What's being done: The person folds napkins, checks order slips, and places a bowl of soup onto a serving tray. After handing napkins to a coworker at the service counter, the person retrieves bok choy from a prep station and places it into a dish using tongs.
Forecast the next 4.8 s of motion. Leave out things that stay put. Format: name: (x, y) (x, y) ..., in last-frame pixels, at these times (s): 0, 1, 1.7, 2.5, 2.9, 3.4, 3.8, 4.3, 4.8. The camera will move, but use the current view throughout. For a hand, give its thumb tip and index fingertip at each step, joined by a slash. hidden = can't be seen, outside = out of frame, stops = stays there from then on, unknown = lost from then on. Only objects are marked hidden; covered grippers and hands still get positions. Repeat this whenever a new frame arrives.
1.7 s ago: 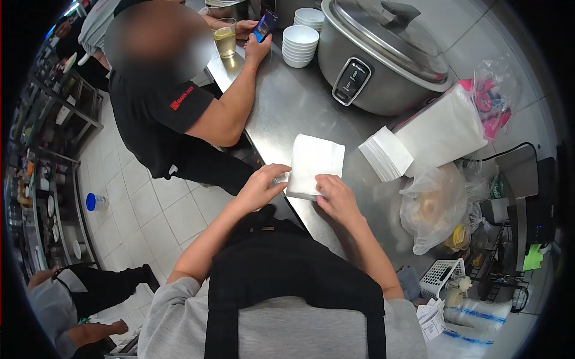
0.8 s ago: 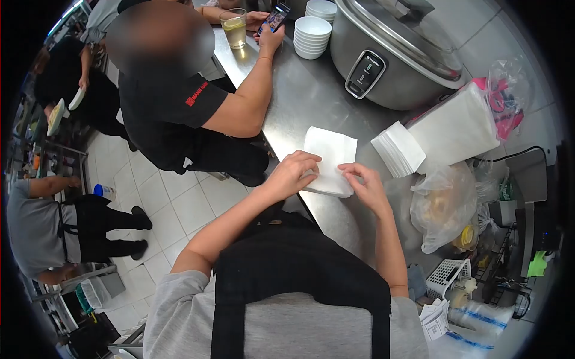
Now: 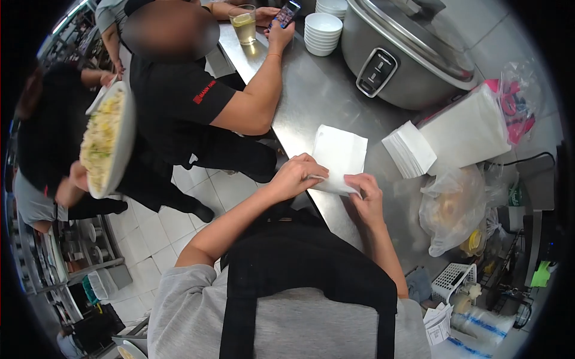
left hand: (319, 182)/(328, 172) (310, 183)/(332, 164) (323, 165)/(325, 156) (328, 151)/(327, 118) (349, 164)/(358, 141) (354, 174)/(362, 143) stops
right hand: (351, 187)/(350, 178) (388, 188)/(392, 172) (353, 171)/(356, 172) (359, 149)/(364, 157) (361, 150)/(365, 158) (393, 190)/(400, 179) unknown

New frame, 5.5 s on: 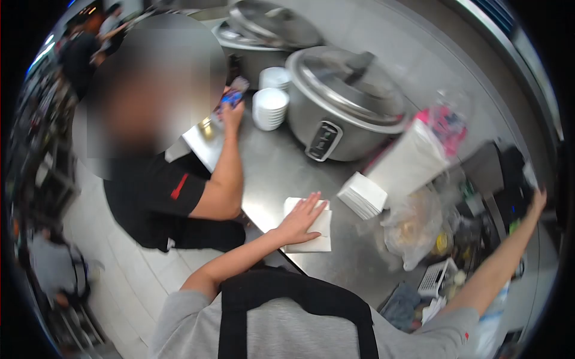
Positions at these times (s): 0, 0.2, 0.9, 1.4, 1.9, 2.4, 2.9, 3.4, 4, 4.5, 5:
printed order slip: (531, 176) (530, 182) (430, 308) hidden hidden hidden hidden hidden hidden hidden hidden
printed order slip: hidden hidden (426, 267) (404, 261) (406, 275) (366, 249) (292, 239) (231, 260) (173, 276) (110, 326) outside
printed order slip: hidden hidden hidden hidden hidden hidden hidden (197, 242) (153, 294) (107, 334) outside
left hand: (320, 233)/(328, 201) (329, 228)/(335, 191) (433, 258)/(442, 265) (411, 260)/(416, 256) (411, 273)/(412, 271) (367, 233)/(378, 242) (291, 234)/(300, 240) (193, 240)/(194, 228) (149, 296)/(130, 287) (109, 332)/(107, 328) outside
right hand: (535, 183)/(541, 179) (535, 191)/(544, 180) (437, 325)/(438, 308) unknown

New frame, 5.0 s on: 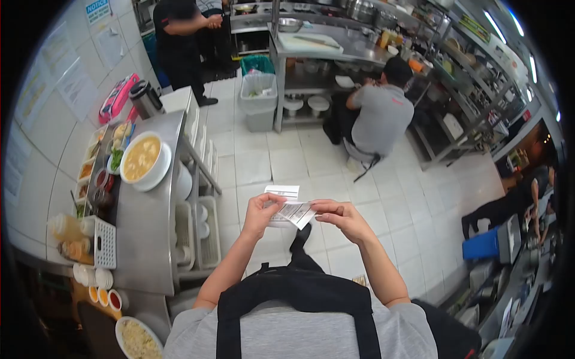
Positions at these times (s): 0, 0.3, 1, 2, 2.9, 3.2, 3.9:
printed order slip: (297, 214) (323, 69) outside hidden hidden hidden hidden
printed order slip: (281, 197) (282, 105) (290, 34) (368, 53) (460, 136) (485, 150) (497, 144)
left hand: (281, 202)/(283, 196) (283, 108)/(283, 99) (290, 36)/(290, 32) (360, 51)/(371, 52) (459, 131)/(462, 134) (484, 145)/(486, 146) (494, 139)/(495, 139)
right hand: (321, 214)/(313, 206) (345, 74)/(337, 71) outside (387, 48)/(388, 49) (463, 143)/(463, 139) (490, 158)/(490, 154) (499, 143)/(498, 145)

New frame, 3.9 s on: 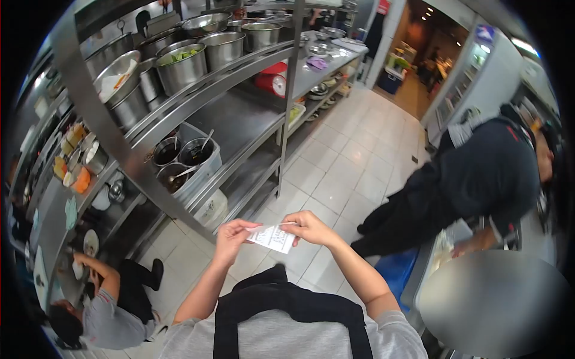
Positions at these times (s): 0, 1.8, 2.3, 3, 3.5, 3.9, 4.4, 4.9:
left hand: (251, 229)/(257, 224) (215, 253)/(211, 254) (108, 335)/(90, 311) unknown
right hand: (284, 222)/(283, 229) (312, 47)/(298, 40) (155, 210)/(155, 240) unknown

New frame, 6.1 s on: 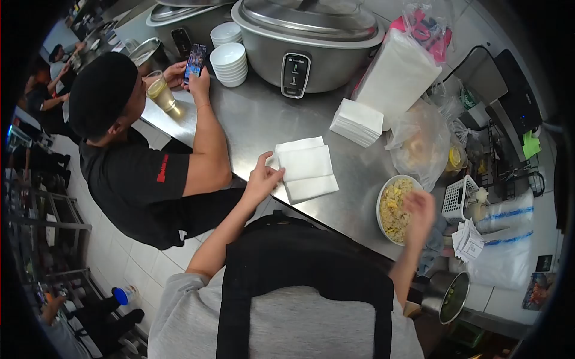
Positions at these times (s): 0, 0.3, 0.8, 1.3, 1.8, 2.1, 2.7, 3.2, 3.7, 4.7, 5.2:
white paper napkin: (305, 166) (304, 165) (316, 163) (369, 111) (362, 115) stops
left hand: (283, 169)/(272, 153) (286, 169)/(271, 143) (309, 162)/(293, 144) (360, 102)/(345, 77) (351, 105)/(339, 83) (349, 104)/(337, 88) (360, 106)/(355, 89) (355, 121)/(351, 101) (294, 168)/(276, 152) (355, 293)/(375, 271) (308, 346)/(327, 335)
right hand: (413, 198)/(414, 193) (316, 173)/(318, 168) (330, 174)/(326, 163) (386, 117)/(393, 107) (378, 123)/(387, 115) (376, 122)/(386, 116) (374, 115)/(375, 102) (358, 126)/(362, 111) (337, 176)/(338, 164) outside outside

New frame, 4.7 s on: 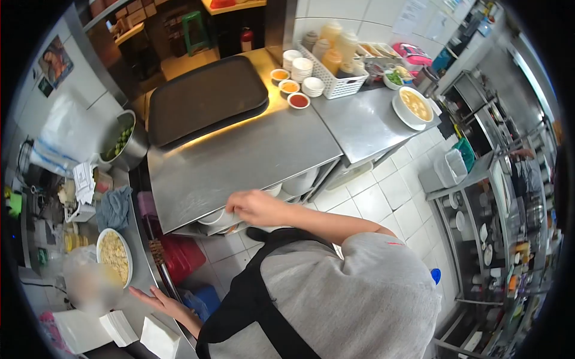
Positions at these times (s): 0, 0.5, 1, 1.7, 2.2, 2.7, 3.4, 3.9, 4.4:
blue-grey cloth: (114, 207) (114, 207) (114, 207) (112, 211) (178, 188) (365, 123) (385, 115) (417, 157) (394, 141)
left hand: (149, 284)/(130, 285) (219, 255)/(196, 253) (283, 220)/(259, 220) (190, 289)/(176, 288) (195, 209)/(149, 189) (374, 111)/(364, 102) (393, 108)/(391, 101) (419, 152)/(418, 144) (411, 119)/(396, 117)
right hand: (240, 211)/(233, 210) (366, 116)/(360, 111) (344, 113)/(340, 112) (116, 208)/(114, 205) (155, 151)/(150, 150) (410, 140)/(407, 140) (429, 121)/(426, 122) (437, 117)/(432, 117) (425, 94)/(414, 99)

